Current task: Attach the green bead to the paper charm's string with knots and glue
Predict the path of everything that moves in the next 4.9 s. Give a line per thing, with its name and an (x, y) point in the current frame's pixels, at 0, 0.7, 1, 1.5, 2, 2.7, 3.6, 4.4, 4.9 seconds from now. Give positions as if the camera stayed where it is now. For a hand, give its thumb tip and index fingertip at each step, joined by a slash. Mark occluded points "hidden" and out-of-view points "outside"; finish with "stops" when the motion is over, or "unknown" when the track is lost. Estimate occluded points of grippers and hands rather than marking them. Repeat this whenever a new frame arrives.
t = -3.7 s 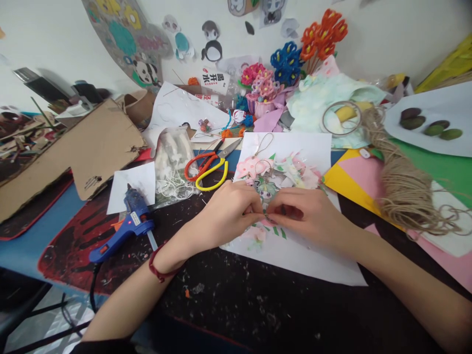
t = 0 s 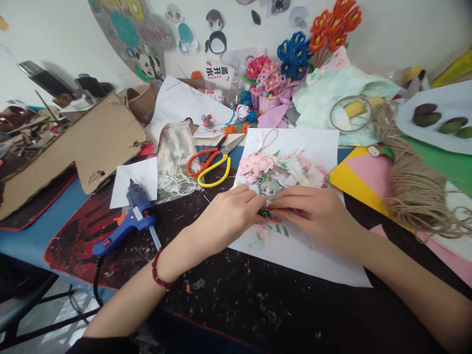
green bead: (264, 212) (266, 214) (268, 215) (268, 217) (270, 215) (273, 217) (277, 212) stops
left hand: (274, 218)/(261, 212) (267, 216)/(268, 211) (266, 210)/(267, 211) (266, 212)/(263, 215) (266, 210)/(262, 214) (268, 213)/(265, 217) (270, 216)/(268, 214) (268, 217)/(262, 216) (265, 217)/(261, 217)

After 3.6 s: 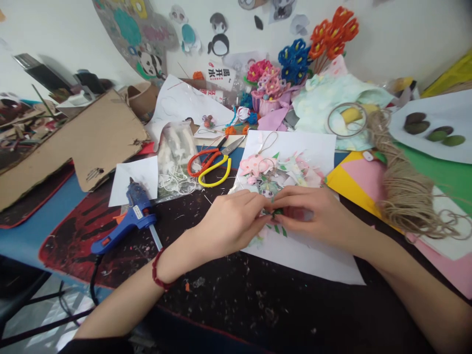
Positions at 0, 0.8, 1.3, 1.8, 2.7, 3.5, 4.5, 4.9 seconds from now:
green bead: (277, 212) (277, 211) (276, 214) (273, 222) (271, 226) (272, 224) (274, 225) (277, 226)
left hand: (270, 216)/(268, 214) (268, 217)/(262, 216) (265, 217)/(261, 217) (266, 217)/(263, 218) (269, 216)/(263, 211) (268, 214)/(266, 219) (271, 220)/(267, 222) (275, 221)/(271, 224)
right hand: (277, 214)/(270, 216) (278, 215)/(269, 216) (278, 214)/(268, 214) (275, 215)/(273, 219) (270, 219)/(270, 223) (275, 215)/(273, 222) (280, 217)/(279, 224) (279, 217)/(278, 223)

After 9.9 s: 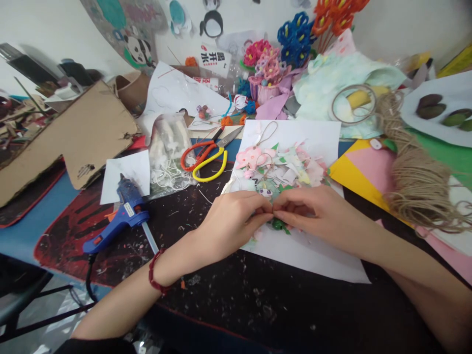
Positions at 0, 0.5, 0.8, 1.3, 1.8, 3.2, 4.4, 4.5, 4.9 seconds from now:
green bead: (277, 224) (276, 223) (277, 224) (277, 223) (276, 224) (278, 227) (278, 189) (291, 163) hidden
left hand: (270, 217)/(270, 217) (266, 217)/(269, 219) (270, 215)/(268, 219) (271, 215)/(269, 219) (266, 219)/(267, 223) (270, 222)/(269, 214) (274, 179)/(273, 185) (286, 142)/(284, 154) unknown
right hand: (276, 213)/(275, 221) (275, 213)/(275, 221) (276, 214)/(275, 221) (276, 213)/(276, 220) (275, 214)/(275, 223) (275, 217)/(275, 226) (286, 180)/(281, 186) (309, 143)/(300, 155) unknown

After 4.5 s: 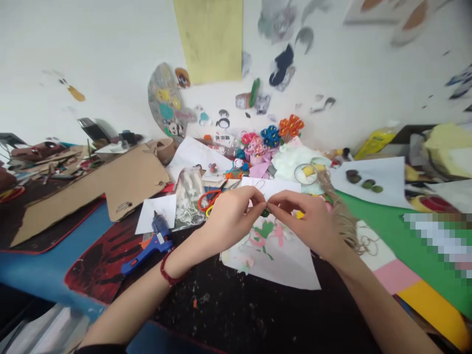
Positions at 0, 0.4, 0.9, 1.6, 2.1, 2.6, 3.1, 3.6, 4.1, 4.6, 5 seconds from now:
green bead: (265, 212) (298, 126) (291, 136) (286, 146) (287, 148) (289, 143) (291, 145) (296, 150) (298, 147) (296, 148) (302, 147)
green paper character charm with string: hidden hidden (270, 156) (276, 164) (281, 164) (281, 159) (286, 161) (293, 169) (293, 163) stops
left hand: (263, 204)/(263, 208) (299, 112)/(296, 126) (294, 111)/(289, 122) (289, 125)/(288, 132) (295, 125)/(289, 133) (303, 116)/(288, 136) (299, 118)/(287, 138) (299, 122)/(294, 133) (298, 114)/(294, 126) (297, 116)/(286, 134) (299, 119)/(291, 133)
right hand: (270, 206)/(268, 209) (306, 116)/(301, 120) (300, 116)/(293, 125) (289, 133)/(283, 137) (291, 135)/(287, 139) (300, 132)/(294, 136) (303, 134)/(300, 140) (300, 136)/(301, 145) (304, 134)/(305, 142) (302, 135)/(303, 143) (308, 134)/(306, 142)

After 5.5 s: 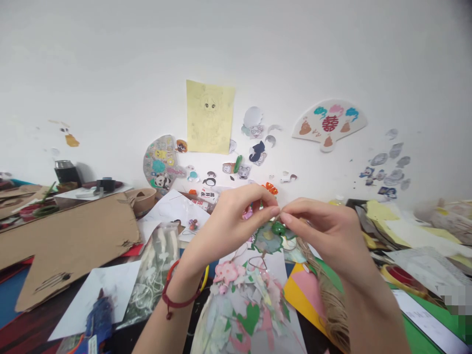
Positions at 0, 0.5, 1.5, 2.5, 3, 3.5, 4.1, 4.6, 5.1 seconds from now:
green bead: (279, 227) (275, 224) (275, 219) (281, 222) (277, 224) (275, 219) (272, 230) (278, 224) (278, 225)
green paper character charm with string: (270, 237) (265, 237) (267, 237) (272, 241) (268, 242) (266, 238) (263, 245) (266, 241) (267, 241)
left hand: (279, 209)/(276, 215) (278, 208)/(275, 214) (275, 207)/(272, 212) (277, 211)/(277, 217) (275, 212)/(277, 218) (272, 208)/(271, 214) (275, 218)/(276, 222) (277, 213)/(276, 218) (279, 211)/(277, 215)
right hand: (282, 217)/(279, 223) (281, 215)/(278, 218) (280, 209)/(278, 213) (281, 207)/(277, 210) (277, 210)/(274, 212) (277, 204)/(274, 211) (278, 220)/(275, 225) (283, 218)/(281, 221) (282, 217)/(282, 220)

